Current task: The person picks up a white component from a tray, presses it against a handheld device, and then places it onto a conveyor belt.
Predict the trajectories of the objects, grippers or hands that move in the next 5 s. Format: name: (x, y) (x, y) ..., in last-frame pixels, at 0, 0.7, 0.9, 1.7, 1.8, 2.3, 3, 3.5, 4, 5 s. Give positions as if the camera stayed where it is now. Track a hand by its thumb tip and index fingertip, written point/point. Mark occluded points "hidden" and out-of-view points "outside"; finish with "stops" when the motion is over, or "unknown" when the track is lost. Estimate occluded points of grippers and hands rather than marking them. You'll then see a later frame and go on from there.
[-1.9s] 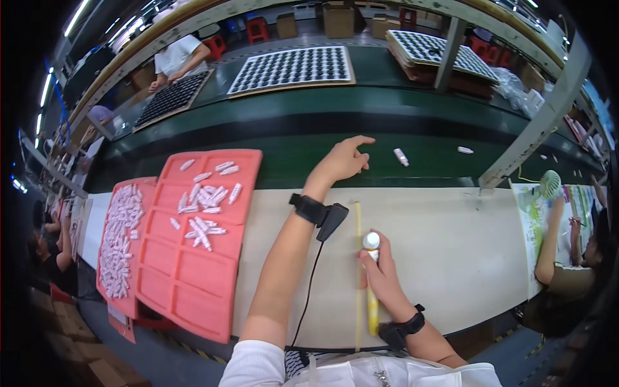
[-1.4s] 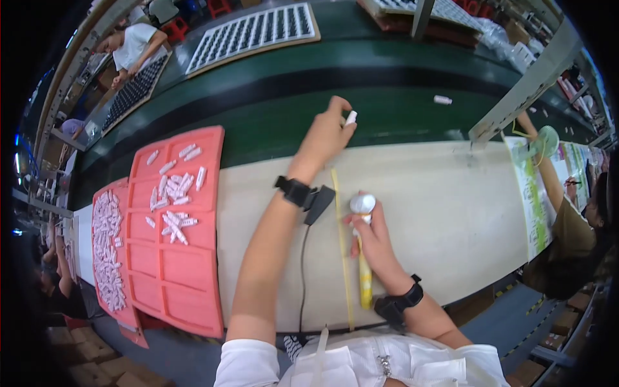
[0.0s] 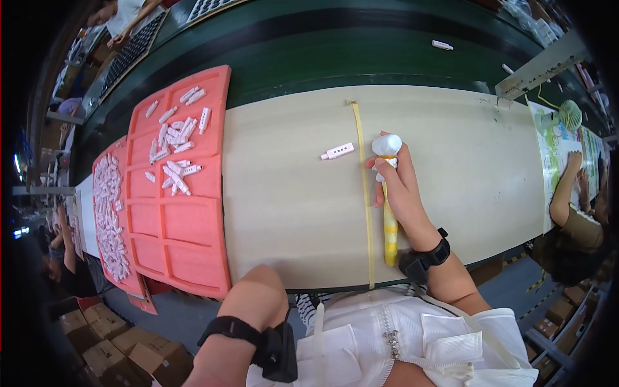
white mallet with yellow handle: (387, 168) (382, 174) (378, 185) (389, 175) (395, 171) (391, 175) (380, 176) (372, 177) (376, 184) (391, 171)
small white plastic component: (338, 151) (335, 149) (349, 164) (351, 167) (353, 167) (362, 168) (190, 168) stops
small white plastic component: (442, 45) (442, 45) (442, 45) (442, 45) (442, 45) (442, 45) (442, 45) (354, 41) (346, 165) (361, 172)
right hand: (382, 159)/(381, 136) (378, 166)/(373, 139) (367, 176)/(366, 150) (370, 168)/(378, 144) (373, 162)/(387, 137) (367, 170)/(382, 138) (361, 174)/(370, 145) (355, 176)/(362, 145) (367, 175)/(364, 150) (368, 164)/(383, 137)

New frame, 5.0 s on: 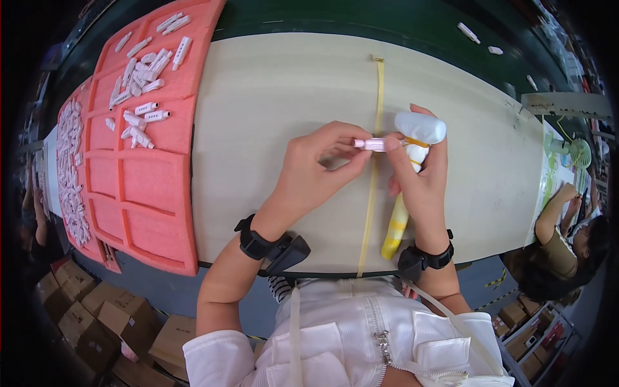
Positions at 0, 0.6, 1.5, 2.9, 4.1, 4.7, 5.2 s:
white mallet with yellow handle: (414, 156) (409, 158) (400, 153) (388, 163) (409, 154) (393, 156) (398, 157)
small white plastic component: (468, 32) (468, 32) (468, 32) (366, 131) (270, 54) hidden hidden
small white plastic component: (495, 50) (495, 50) (495, 50) (495, 50) (495, 50) outside (389, 82)
left hand: (368, 157)/(371, 142) (365, 162)/(363, 154) (396, 18)/outside (354, 143)/(355, 133) (255, 88)/(262, 83) (368, 0)/outside (357, 91)/(358, 73)
right hand: (392, 141)/(411, 113) (383, 146)/(408, 109) (379, 145)/(396, 113) (383, 151)/(391, 116) (385, 146)/(404, 114) (373, 150)/(390, 115) (381, 150)/(394, 116)

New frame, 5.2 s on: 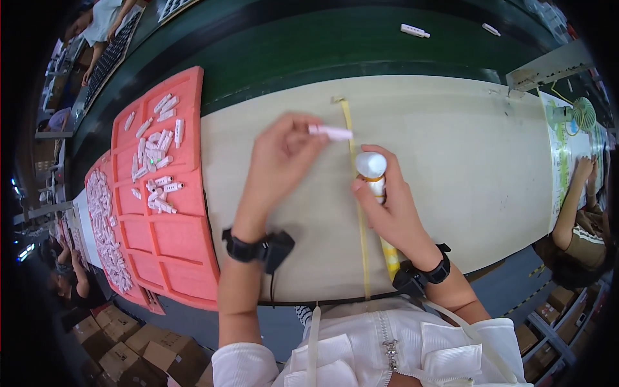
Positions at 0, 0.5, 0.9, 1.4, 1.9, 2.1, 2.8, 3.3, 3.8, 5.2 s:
white mallet with yellow handle: (375, 188) (361, 200) (365, 197) (387, 188) (383, 186) (379, 187) (368, 188) (365, 203) (370, 203) (381, 188)
small white plastic component: (332, 133) (342, 174) (345, 173) (364, 181) (301, 154) (148, 182) hidden hidden hidden hidden
small white plastic component: (415, 31) (415, 31) (415, 31) (415, 31) (415, 31) (415, 31) (324, 40) (334, 180) (338, 176) (144, 168)
left hand: (324, 137)/(321, 120) (336, 187)/(331, 178) (337, 187)/(335, 179) (344, 189)/(348, 181) (286, 172)/(289, 160) (161, 170)/(169, 156) (331, 44)/(320, 34) (334, 181)/(330, 170) (338, 188)/(335, 181) (163, 160)/(169, 150)
right hand: (357, 185)/(365, 149) (353, 194)/(351, 161) (353, 188)/(353, 155) (360, 182)/(377, 140) (356, 186)/(373, 142) (355, 185)/(372, 144) (347, 188)/(361, 148) (353, 199)/(351, 164) (356, 195)/(356, 157) (357, 185)/(372, 145)

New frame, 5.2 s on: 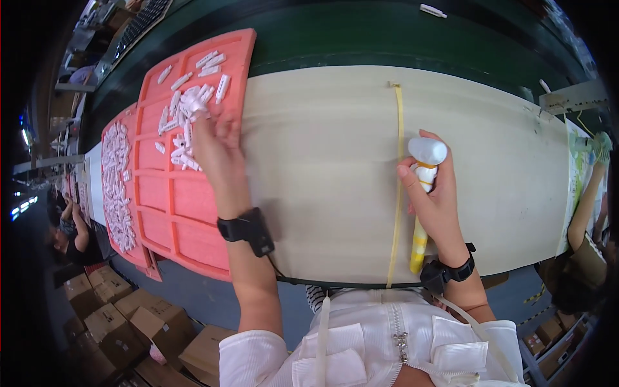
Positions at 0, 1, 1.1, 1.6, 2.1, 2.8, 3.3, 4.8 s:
white mallet with yellow handle: (425, 175) (416, 176) (416, 176) (405, 181) (400, 179) (433, 174) (427, 172) (425, 173)
small white plastic component: (432, 11) (424, 5) (416, 14) (383, 145) (377, 157) (417, 164) (403, 156) hidden
left hand: (201, 113)/(209, 106) (405, 19)/(406, 9) (396, 41)/(398, 22) (374, 159)/(373, 147) (376, 166)/(376, 158) (392, 170)/(394, 162) (375, 159)/(379, 149) (249, 116)/(260, 109)
right hand: (404, 167)/(420, 133) (396, 172)/(410, 138) (398, 172)/(410, 138) (397, 175)/(401, 142) (391, 168)/(395, 138) (409, 165)/(429, 132) (404, 166)/(422, 132) (408, 165)/(419, 134)

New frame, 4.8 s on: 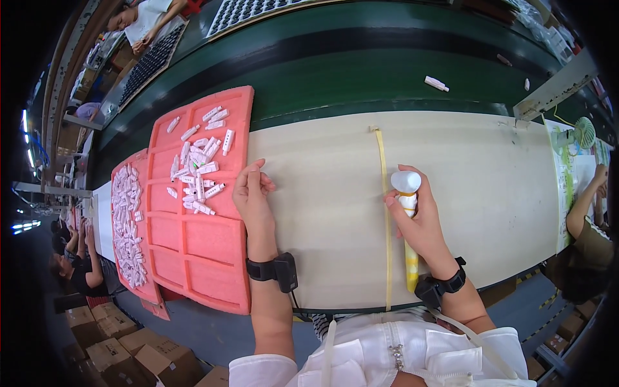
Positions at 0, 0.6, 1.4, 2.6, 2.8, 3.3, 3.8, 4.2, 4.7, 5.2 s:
white mallet with yellow handle: (407, 203) (406, 203) (403, 205) (402, 205) (402, 205) (402, 203) (402, 204) (396, 212) (399, 211) (413, 198)
small white plastic component: (436, 84) (436, 84) (436, 84) (436, 84) (436, 84) (436, 84) (375, 85) (365, 189) (364, 193) (377, 195)
right hand: (391, 199)/(399, 170) (390, 200)/(398, 171) (387, 202)/(395, 172) (387, 203)/(395, 173) (387, 203)/(395, 173) (387, 201)/(395, 172) (387, 202)/(395, 171) (388, 203)/(388, 177) (387, 203)/(389, 174) (398, 188)/(410, 164)

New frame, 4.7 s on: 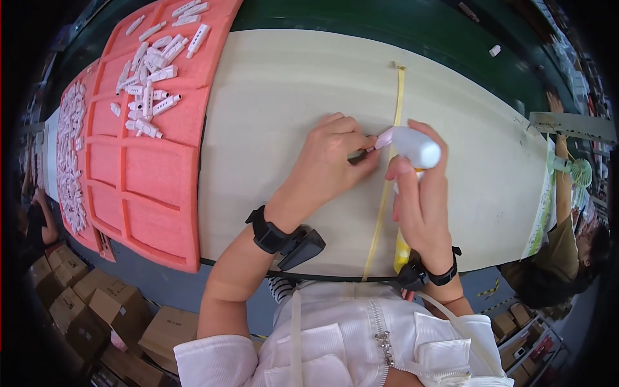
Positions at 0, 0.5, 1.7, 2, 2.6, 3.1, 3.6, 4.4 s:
white mallet with yellow handle: (412, 174) (426, 163) (415, 166) (409, 162) (417, 170) (404, 172) (425, 164) (418, 165)
small white plastic component: (383, 140) (404, 149) (191, 44) hidden hidden hidden hidden hidden
small white plastic component: (494, 50) (494, 50) (494, 50) (494, 50) (446, 80) (389, 139) (399, 140) (376, 88)
left hand: (371, 155)/(374, 144) (383, 158)/(388, 142) (196, 50)/(206, 43) (433, 27)/(431, 17) (402, 85)/(403, 66) (367, 152)/(369, 142) (372, 154)/(376, 142) (321, 112)/(323, 107)
right hand: (401, 160)/(408, 125) (415, 146)/(430, 122) (397, 154)/(414, 124) (393, 152)/(409, 124) (404, 158)/(417, 126) (397, 164)/(402, 130) (409, 150)/(424, 120) (394, 157)/(417, 122)

